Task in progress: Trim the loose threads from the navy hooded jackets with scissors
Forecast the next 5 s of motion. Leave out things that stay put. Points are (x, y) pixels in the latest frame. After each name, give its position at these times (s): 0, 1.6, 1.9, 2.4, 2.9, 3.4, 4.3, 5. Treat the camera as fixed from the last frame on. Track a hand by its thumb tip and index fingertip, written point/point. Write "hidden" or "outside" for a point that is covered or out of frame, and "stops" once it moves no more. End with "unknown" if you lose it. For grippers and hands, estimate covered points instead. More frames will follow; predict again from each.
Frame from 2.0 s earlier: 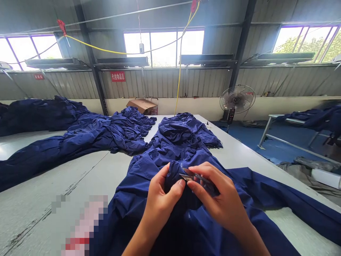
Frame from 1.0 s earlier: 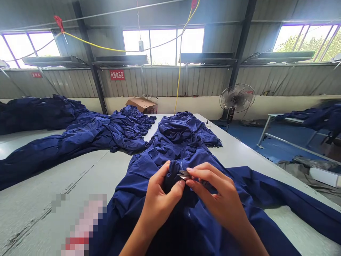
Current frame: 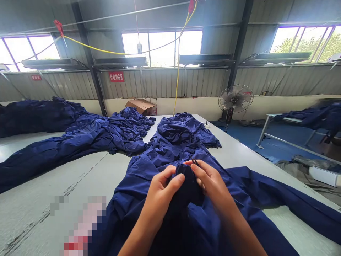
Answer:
blue-handled thread snips: (195, 163) (246, 161) (226, 164) (184, 183) (190, 179) (179, 175) (179, 179) (157, 173)
navy hooded jacket: (181, 196) (186, 201) (186, 201) (186, 201) (186, 201) (186, 201) (181, 201) (176, 222)
right hand: (192, 163)/(186, 167) (228, 156)/(224, 163) (212, 159)/(211, 167) (182, 182)/(180, 185) (190, 172)/(179, 174) (220, 177)/(217, 172) outside (189, 224)/(179, 213)

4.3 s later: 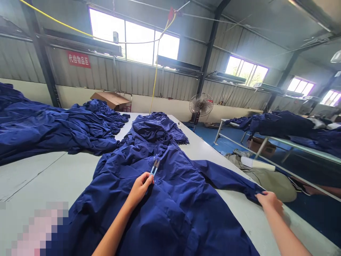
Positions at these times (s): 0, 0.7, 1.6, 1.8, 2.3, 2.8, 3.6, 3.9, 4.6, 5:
blue-handled thread snips: (154, 169) (133, 167) (166, 181) (171, 201) (170, 206) (169, 206) (168, 204) (168, 205) (168, 204) (172, 206)
navy hooded jacket: (155, 191) (151, 202) (158, 212) (158, 212) (155, 212) (154, 213) (155, 213) (153, 214) (154, 207) (156, 206)
left hand: (155, 175)/(154, 183) (136, 166)/(138, 172) (163, 188)/(165, 197) (165, 212)/(163, 217) (138, 196)/(133, 200) (139, 201)/(131, 209) (136, 198)/(131, 209) (136, 197)/(132, 208) (135, 196)/(133, 207) (152, 216)/(142, 223)
right hand: (258, 190)/(261, 189) (162, 200)/(153, 194) (169, 192)/(156, 185) (165, 199)/(153, 203) (164, 202)/(157, 203) (163, 203)/(157, 207) (162, 200)/(158, 208) (163, 201)/(158, 208) (163, 200)/(158, 208) (166, 201)/(159, 207)

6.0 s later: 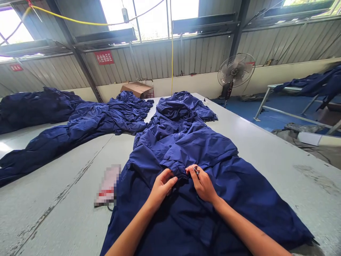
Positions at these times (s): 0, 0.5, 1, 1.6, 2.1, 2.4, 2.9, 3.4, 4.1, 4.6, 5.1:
blue-handled thread snips: (197, 171) (197, 172) (197, 173) (197, 173) (197, 173) (205, 178) (198, 202) (201, 208) (201, 201) (198, 198) (205, 179)
navy hooded jacket: (184, 174) (184, 174) (184, 175) (184, 174) (184, 174) (184, 175) (183, 174) (183, 173) (183, 173) (186, 176) (189, 182)
left hand: (179, 177)/(177, 177) (180, 177)/(178, 182) (180, 179)/(173, 188) (181, 179)/(174, 188) (182, 185)/(186, 185) (178, 188)/(184, 186) (169, 181)/(174, 176) (164, 177)/(171, 170) (168, 179)/(173, 172) (174, 178)/(177, 179) (164, 185)/(168, 200)
right hand: (191, 169)/(187, 174) (191, 169)/(187, 175) (191, 170)/(188, 177) (191, 169)/(187, 176) (192, 169)/(188, 173) (196, 172)/(195, 160) (192, 187)/(186, 186) (191, 192)/(189, 188) (194, 187)/(190, 182) (191, 183)/(189, 173) (196, 171)/(194, 167)

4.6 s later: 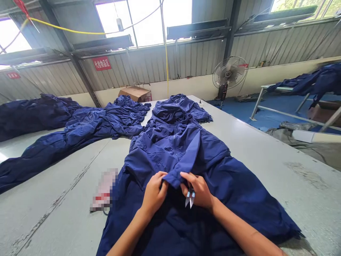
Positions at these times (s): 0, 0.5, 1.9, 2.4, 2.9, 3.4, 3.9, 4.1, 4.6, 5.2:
blue-handled thread snips: (190, 197) (197, 179) (188, 185) (188, 181) (187, 180) (188, 181) (186, 181) (185, 181) (186, 179) (187, 179)
left hand: (167, 179)/(171, 180) (159, 187)/(162, 201) unknown
right hand: (184, 183)/(181, 173) (189, 171)/(187, 168) (182, 176)/(182, 183) (183, 175)/(182, 182) (183, 175)/(181, 181) stops

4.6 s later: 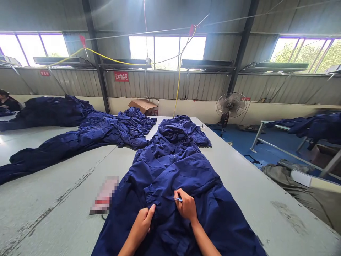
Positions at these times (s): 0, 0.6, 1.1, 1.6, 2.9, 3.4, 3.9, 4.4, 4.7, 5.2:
blue-handled thread snips: (178, 199) (179, 199) (178, 199) (179, 203) (215, 189) (221, 191) (221, 195) (236, 221) (242, 184) (188, 152)
navy hooded jacket: (173, 192) (173, 193) (174, 190) (172, 197) (175, 195) (175, 199) (175, 202) (177, 208) (177, 201) (177, 186)
left hand: (155, 205)/(150, 222) (155, 205)/(150, 223) (155, 205)/(149, 222) (155, 207)/(150, 228) (132, 190)/(129, 182) (133, 195)/(128, 186) (132, 201)/(128, 191) (122, 230)/(117, 216) (133, 199)/(133, 187) (178, 159)/(180, 154)
right hand: (176, 192)/(174, 199) (176, 192)/(174, 198) (176, 192)/(175, 199) (176, 195)/(174, 201) (205, 185)/(208, 180) (211, 192)/(223, 187) (214, 196)/(222, 191) (227, 217)/(233, 211) (230, 182)/(227, 187) (182, 150)/(181, 151)

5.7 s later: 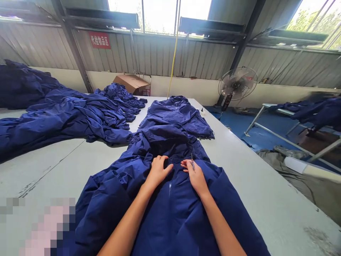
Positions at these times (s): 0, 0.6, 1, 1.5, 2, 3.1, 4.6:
blue-handled thread snips: (193, 164) (190, 167) (189, 166) (194, 169) (194, 170) (183, 192) (221, 161)
navy hooded jacket: (170, 206) (170, 207) (170, 207) (172, 209) (170, 208) (163, 201) (172, 198)
left hand: (171, 166)/(170, 159) (170, 160)/(171, 161) (169, 159)/(169, 157) (172, 164)/(176, 162) (161, 168)/(168, 167) (148, 160)/(151, 158) (173, 152)/(181, 174)
right hand: (187, 159)/(182, 162) (184, 161)/(180, 165) (184, 161)/(179, 165) (187, 163)/(182, 157) (185, 170)/(183, 160) (176, 179)/(172, 178) (203, 163)/(203, 149)

